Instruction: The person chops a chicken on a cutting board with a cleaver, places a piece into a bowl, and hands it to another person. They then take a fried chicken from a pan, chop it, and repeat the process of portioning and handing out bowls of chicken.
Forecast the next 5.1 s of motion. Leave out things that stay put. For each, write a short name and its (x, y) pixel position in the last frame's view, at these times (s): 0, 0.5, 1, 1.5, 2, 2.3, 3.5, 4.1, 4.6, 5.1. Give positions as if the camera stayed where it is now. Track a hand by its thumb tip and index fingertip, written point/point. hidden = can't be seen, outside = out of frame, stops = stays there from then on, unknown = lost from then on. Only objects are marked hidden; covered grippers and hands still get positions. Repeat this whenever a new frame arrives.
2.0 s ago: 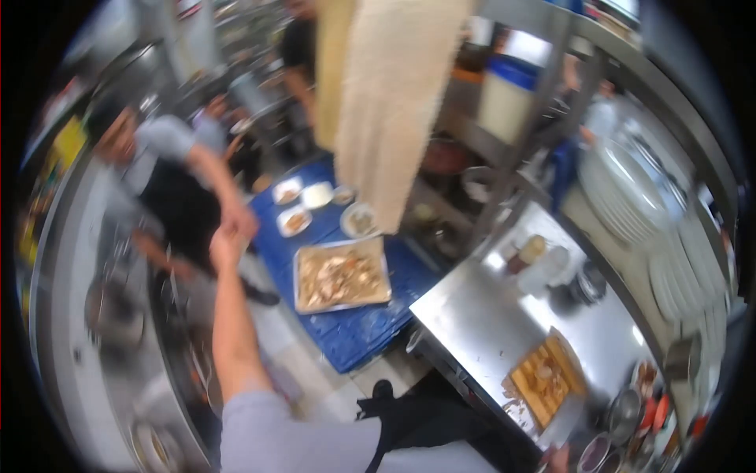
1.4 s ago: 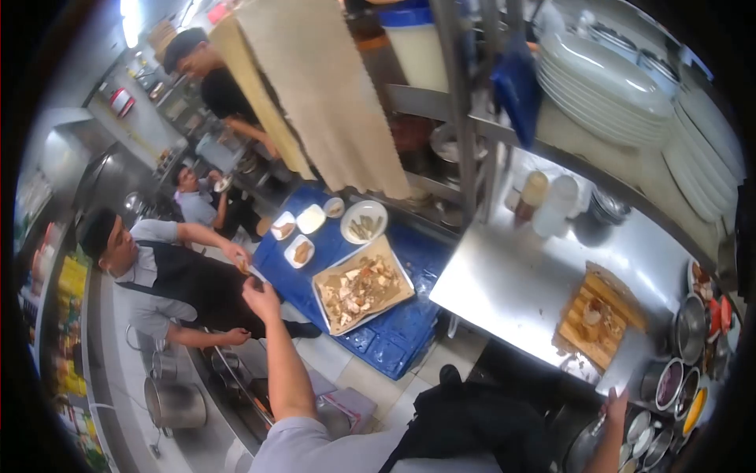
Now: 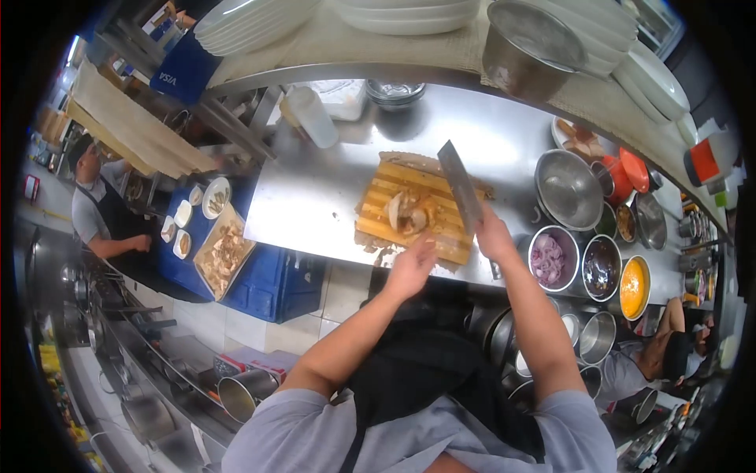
steel cleaver: (461, 187) (456, 236) (429, 227) (430, 207) (428, 240) (430, 224) (484, 172) (467, 230) (485, 274) (488, 254)
large chunk of fried chicken: (410, 213) (416, 207) (410, 207) (384, 207) (384, 207) (401, 205) (407, 210) stops
left hand: (424, 253)/(419, 234) (418, 210)/(410, 192) (415, 204)/(406, 193) (465, 245)/(484, 210) (463, 196)/(481, 160) (416, 203)/(410, 175) (405, 210)/(399, 181) (411, 201)/(401, 171) (455, 204)/(461, 194) (447, 198)/(451, 188)
right hand: (476, 225)/(479, 209) (460, 279)/(469, 267) (432, 271)/(440, 265) (433, 273)/(442, 262) (436, 273)/(441, 263) (440, 268)/(449, 262) (464, 242)/(477, 237) (473, 277)/(483, 266) (484, 309)/(487, 299) (487, 293)/(491, 280)

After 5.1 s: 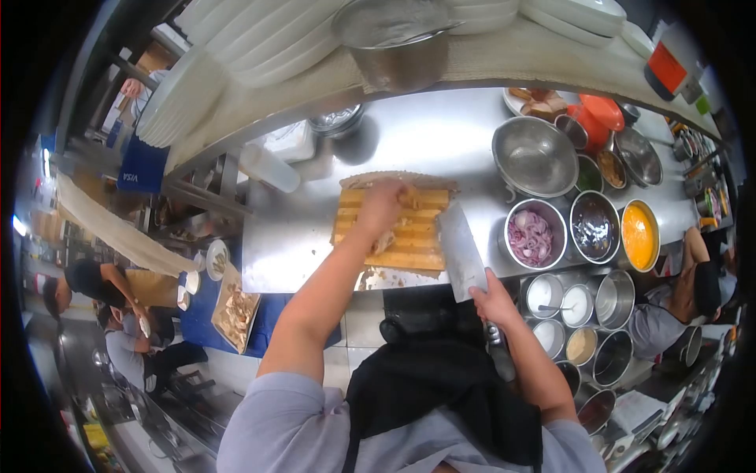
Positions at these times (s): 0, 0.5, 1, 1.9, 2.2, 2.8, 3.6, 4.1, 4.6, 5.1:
steel cleaver: (462, 251) (453, 244) (468, 258) (435, 238) (453, 226) (442, 236) (448, 240) (469, 255) (466, 244) (455, 248)
left hand: (404, 209)/(406, 197) (413, 232)/(400, 213) (407, 224)/(409, 200) (385, 225)/(376, 202) (415, 226)/(402, 199) (387, 213)/(369, 180) (414, 263)/(405, 235) (411, 229)/(407, 196) (418, 223)/(416, 199) (421, 212)/(405, 195)
right hand: (470, 291)/(473, 276) (471, 284)/(477, 267) (486, 301)/(491, 285) (463, 279)/(468, 266) (472, 273)/(480, 258) (471, 273)/(477, 262) (479, 277)/(480, 262) (482, 274)/(481, 264) (472, 270)/(477, 257) (462, 270)/(464, 261)

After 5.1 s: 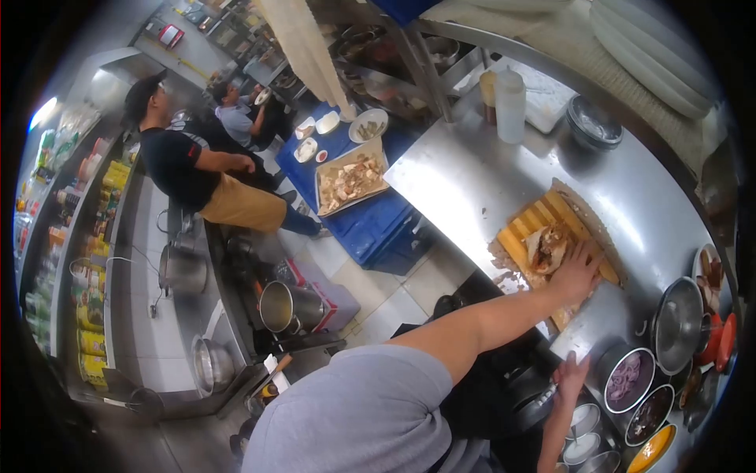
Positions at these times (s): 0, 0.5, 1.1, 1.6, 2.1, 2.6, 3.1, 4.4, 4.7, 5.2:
steel cleaver: (585, 329) (573, 330) (365, 187) (358, 165) (548, 239) (564, 296) (591, 279) (562, 291) (577, 252) (589, 281)
large chunk of fried chicken: (545, 250) (545, 250) (545, 250) (545, 250) (545, 250) (552, 251) (558, 247) (562, 235) (568, 226) (558, 238)
handful of chopped chicken pieces: (586, 267) (593, 283) (375, 164) (351, 179) (356, 183) stops
left hand: (596, 280)/(599, 253) (603, 293)/(603, 264) (371, 163)/(358, 154) (344, 179)/(331, 176) (377, 186)/(377, 170) (545, 253)/(553, 221) (565, 247)/(576, 233) (570, 227)/(569, 207) (564, 224)/(559, 207) (548, 226)/(546, 205)
right hand: (573, 350)/(578, 343) (564, 347)/(571, 339) (371, 205)/(373, 199) (363, 180)/(367, 175) (524, 276)/(540, 270) (551, 332)/(558, 325) (581, 314)/(587, 303) (550, 326)/(558, 315) (572, 292)/(577, 282) (579, 315)/(587, 310)

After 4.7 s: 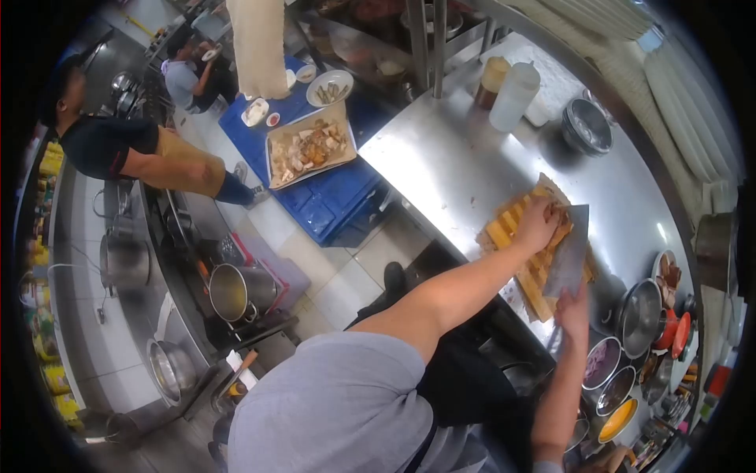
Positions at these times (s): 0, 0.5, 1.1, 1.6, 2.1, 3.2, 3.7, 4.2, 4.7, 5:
steel cleaver: (568, 252) (574, 277) (574, 267) (574, 250) (571, 259) hidden hidden hidden (571, 262) (571, 262)
red valve lever: hidden hidden hidden hidden hidden (264, 348) (301, 354) hidden hidden hidden
left hand: (559, 223)/(553, 205) (546, 226)/(546, 204) (476, 214)/(481, 187) (307, 299)/(298, 283) (239, 291)/(226, 277) (230, 368)/(225, 357) (256, 346)/(250, 334) (286, 316)/(279, 293) (355, 299)/(367, 277) (359, 276)/(371, 261)
right hand: (563, 289)/(566, 279) (563, 306)/(568, 301) (563, 293)/(578, 289) (566, 277)/(584, 270) (552, 300)/(564, 283) (327, 390)/(325, 391) (304, 394)/(303, 394) (292, 352)/(289, 349) (449, 393)/(444, 392) (432, 406)/(427, 400)

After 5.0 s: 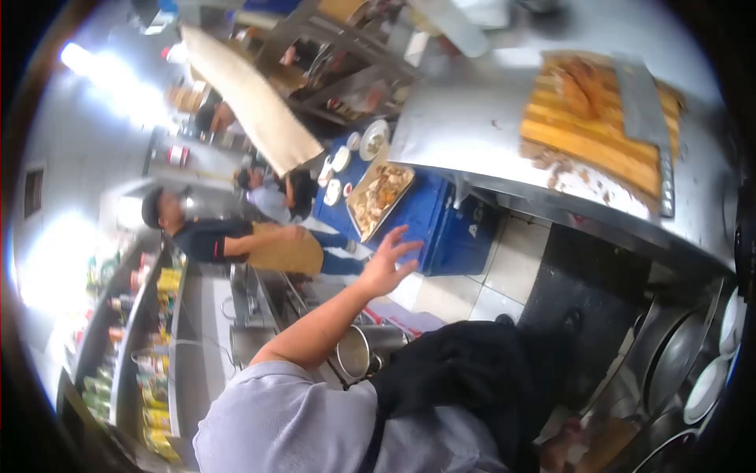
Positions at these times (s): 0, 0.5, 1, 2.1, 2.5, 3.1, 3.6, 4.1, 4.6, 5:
plastic container with brown cardboard cover: (605, 445) (604, 446) (591, 450) (613, 414) (588, 414) (484, 345) (286, 285) (271, 257) (261, 246) (257, 246)
left hand: (415, 263)/(421, 242) (443, 246)/(452, 226) (409, 268)/(416, 250) (397, 273)/(407, 256) (376, 292)/(383, 275) (339, 319)/(340, 305) (304, 369)/(299, 356) (286, 391)/(281, 382) (277, 386)/(273, 379) (272, 382)/(269, 377)
right hand: (599, 424)/(593, 417) (603, 434)/(604, 425) (569, 446)/(573, 440) (619, 422)/(623, 419) (584, 434)/(580, 434) (515, 388)/(516, 382) (322, 275)/(326, 272) (276, 237)/(281, 239) (272, 233)/(276, 234) (268, 238)/(271, 238)

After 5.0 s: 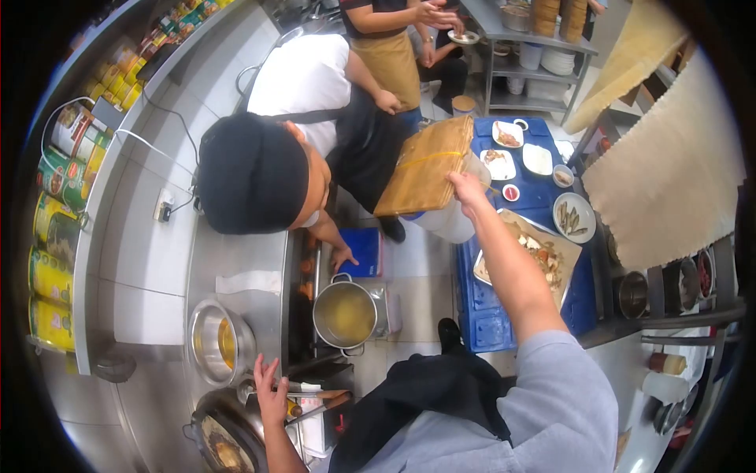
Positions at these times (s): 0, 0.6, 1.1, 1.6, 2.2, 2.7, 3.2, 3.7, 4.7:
plastic container with brown cardboard cover: (428, 168) (434, 221) (452, 317) (498, 428) outside outside outside hidden hidden
left hand: (285, 382)/(277, 361) (281, 348)/(276, 325) (293, 345)/(292, 322) (422, 374)/(441, 355) outside outside outside outside (608, 467)/(614, 470)
right hand: (445, 175)/(448, 179) (463, 236)/(458, 237) (479, 366)/(473, 356) (479, 458)/(480, 452) outside outside (388, 471)/(386, 466) outside outside

